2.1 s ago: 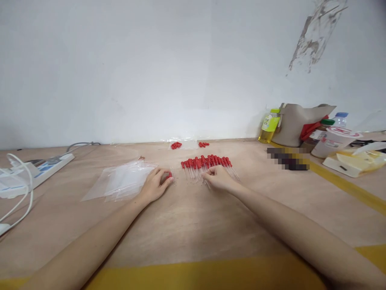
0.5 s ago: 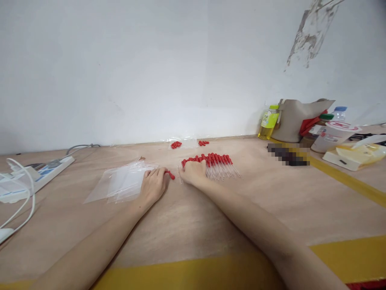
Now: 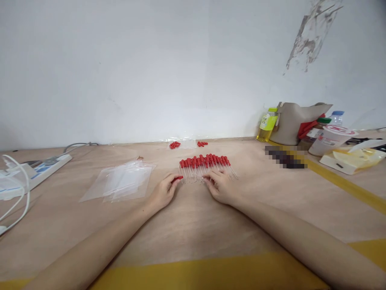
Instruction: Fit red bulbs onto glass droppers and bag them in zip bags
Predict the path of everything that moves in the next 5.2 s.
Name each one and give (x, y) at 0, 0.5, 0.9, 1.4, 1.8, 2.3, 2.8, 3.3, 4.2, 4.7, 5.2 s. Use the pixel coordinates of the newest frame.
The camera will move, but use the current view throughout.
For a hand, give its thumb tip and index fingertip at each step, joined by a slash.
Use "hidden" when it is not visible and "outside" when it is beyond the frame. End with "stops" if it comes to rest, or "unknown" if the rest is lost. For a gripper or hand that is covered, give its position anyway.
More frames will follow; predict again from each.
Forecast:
red rubber bulb: (179, 177) (183, 181) (183, 185) (185, 189) (185, 191) (189, 178) (208, 170) (180, 163) stops
clear glass dropper tube: (204, 180) (195, 183) (194, 185) (195, 188) (195, 191) (200, 182) (210, 178) (181, 172) (179, 174) (182, 175) (182, 175)
red rubber bulb: (168, 175) (168, 175) (168, 175) (168, 175) (168, 175) (172, 174) (172, 175) (172, 175) (168, 172) (176, 176) (183, 184)
left hand: (179, 180)/(183, 177) (182, 184)/(187, 181) (185, 186)/(188, 185) (187, 191)/(189, 192) (188, 193)/(190, 193) (177, 177)/(178, 174) (179, 178)/(179, 175) (172, 178)/(172, 174) (164, 175)/(169, 169) (175, 177)/(174, 178) (184, 185)/(187, 184)
right hand: (207, 180)/(203, 178) (203, 185)/(198, 185) (201, 187)/(197, 187) (201, 186)/(198, 188) (198, 188)/(199, 195) (204, 182)/(202, 185) (207, 175)/(205, 175) (179, 168)/(183, 170) (176, 176)/(179, 176) (212, 188)/(215, 189) (204, 191)/(208, 191)

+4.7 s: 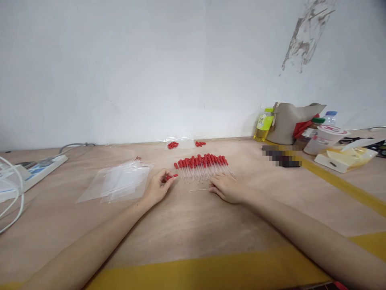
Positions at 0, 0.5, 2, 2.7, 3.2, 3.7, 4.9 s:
red rubber bulb: (174, 176) (181, 184) (185, 193) (164, 163) (178, 165) stops
clear glass dropper tube: (201, 190) (198, 191) (194, 193) (179, 176) (183, 175) stops
clear zip bag: hidden hidden hidden hidden hidden (129, 179) (183, 206)
left hand: (174, 177)/(172, 178) (182, 185)/(185, 184) (188, 196)/(189, 195) (175, 164)/(169, 163) (184, 162)/(179, 161) (149, 175)/(139, 169) (186, 213)/(196, 194)
right hand: (210, 188)/(213, 188) (203, 190)/(206, 191) (196, 189)/(200, 197) (199, 192)/(194, 185) (204, 191)/(198, 185) (207, 189)/(203, 188) (208, 202)/(204, 201)

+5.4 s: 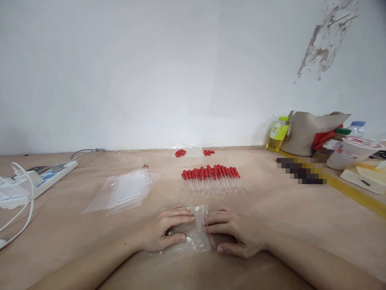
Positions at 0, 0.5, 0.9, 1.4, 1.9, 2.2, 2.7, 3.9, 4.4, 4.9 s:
clear zip bag: (186, 230) (192, 222) (194, 221) (198, 219) (199, 217) (201, 216) (204, 216) (208, 213) stops
glass dropper with red bulb: hidden hidden (220, 169) (228, 174) (229, 202) (219, 213) (210, 219) stops
glass dropper with red bulb: hidden hidden hidden hidden hidden hidden hidden (228, 171) (239, 195) (225, 205)
left hand: (185, 239)/(197, 219) (186, 227)/(194, 218) (184, 226)/(195, 214) (181, 233)/(191, 213) (181, 235)/(190, 211) (186, 234)/(193, 207) (190, 232)/(198, 208) (186, 230)/(194, 210) (186, 229)/(194, 209) (186, 228)/(193, 206)
right hand: (221, 253)/(203, 235) (221, 204)/(216, 202) (215, 166)/(214, 163) (233, 159)/(235, 162) (238, 185)/(239, 187) (231, 207)/(231, 203) (226, 215)/(225, 211) (227, 156)/(228, 160) (246, 176)/(250, 181) (234, 195)/(236, 194)

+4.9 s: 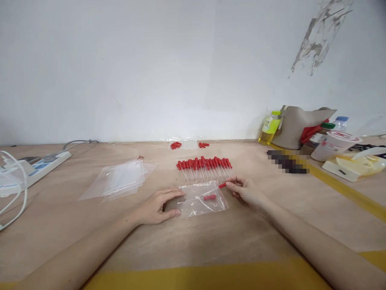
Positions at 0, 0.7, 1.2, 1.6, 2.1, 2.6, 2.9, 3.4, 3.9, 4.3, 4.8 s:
glass dropper with red bulb: (215, 189) (203, 199) stops
glass dropper with red bulb: hidden hidden (220, 163) (224, 162) (223, 183) (207, 192) (203, 193) (202, 199) stops
glass dropper with red bulb: hidden hidden hidden hidden hidden hidden hidden hidden (222, 163) (231, 163) (220, 186)
left hand: (179, 213)/(186, 194) (179, 213)/(186, 196) (179, 214)/(187, 199) (179, 214)/(187, 199) (179, 213)/(187, 196) (179, 213)/(186, 191) (179, 213)/(186, 191) (179, 213)/(184, 201) (179, 213)/(187, 200) stops
right hand: (225, 183)/(227, 183) (219, 193)/(216, 187) (216, 159)/(216, 157) (224, 150)/(225, 152) (232, 175)/(233, 176) (217, 193)/(220, 189) (216, 193)/(216, 192) (221, 187)/(222, 188) (217, 159)/(218, 159) (231, 150)/(232, 154) (229, 177)/(232, 179)

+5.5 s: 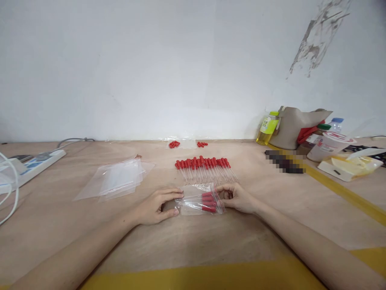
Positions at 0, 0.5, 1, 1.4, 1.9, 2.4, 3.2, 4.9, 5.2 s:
clear zip bag: (200, 199) (200, 199) (201, 199) (201, 199) (201, 199) (201, 199) (200, 199) hidden (246, 169)
glass dropper with red bulb: hidden hidden (219, 162) (231, 164) (227, 180) (222, 184) (201, 192) hidden hidden
left hand: (178, 213)/(186, 196) (177, 213)/(186, 197) (177, 213)/(186, 199) (178, 213)/(187, 198) (178, 213)/(187, 198) (178, 212)/(186, 195) (178, 213)/(186, 194) (131, 177)/(123, 181) (125, 179)/(124, 184)
right hand: (217, 201)/(213, 194) (221, 180)/(221, 180) (214, 158)/(214, 160) (235, 150)/(235, 152) (237, 169)/(241, 172) (233, 174)/(236, 178) (212, 188)/(213, 190) unknown

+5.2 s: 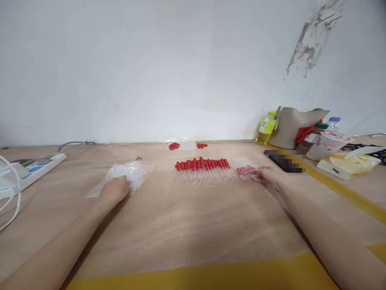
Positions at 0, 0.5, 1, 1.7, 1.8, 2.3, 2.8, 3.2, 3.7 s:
clear zip bag: (116, 179) (155, 172) (186, 201) (195, 203) (197, 203) (198, 202) stops
glass dropper with red bulb: hidden hidden hidden hidden hidden (202, 161) (232, 180) (227, 187) (210, 199)
left hand: (126, 181)/(125, 186) (151, 185)/(160, 178) (176, 209)/(187, 201) (172, 214)/(182, 205) (174, 215)/(184, 205) (175, 215)/(184, 207) (176, 216)/(186, 204) (177, 216)/(187, 198) (178, 215)/(187, 198)
right hand: (255, 172)/(254, 168) (240, 171)/(238, 170) (214, 202)/(208, 198) (218, 197)/(216, 199) (215, 176)/(216, 181) (199, 157)/(200, 158) (241, 162)/(241, 168) (236, 176)/(237, 178) (221, 199)/(221, 196)

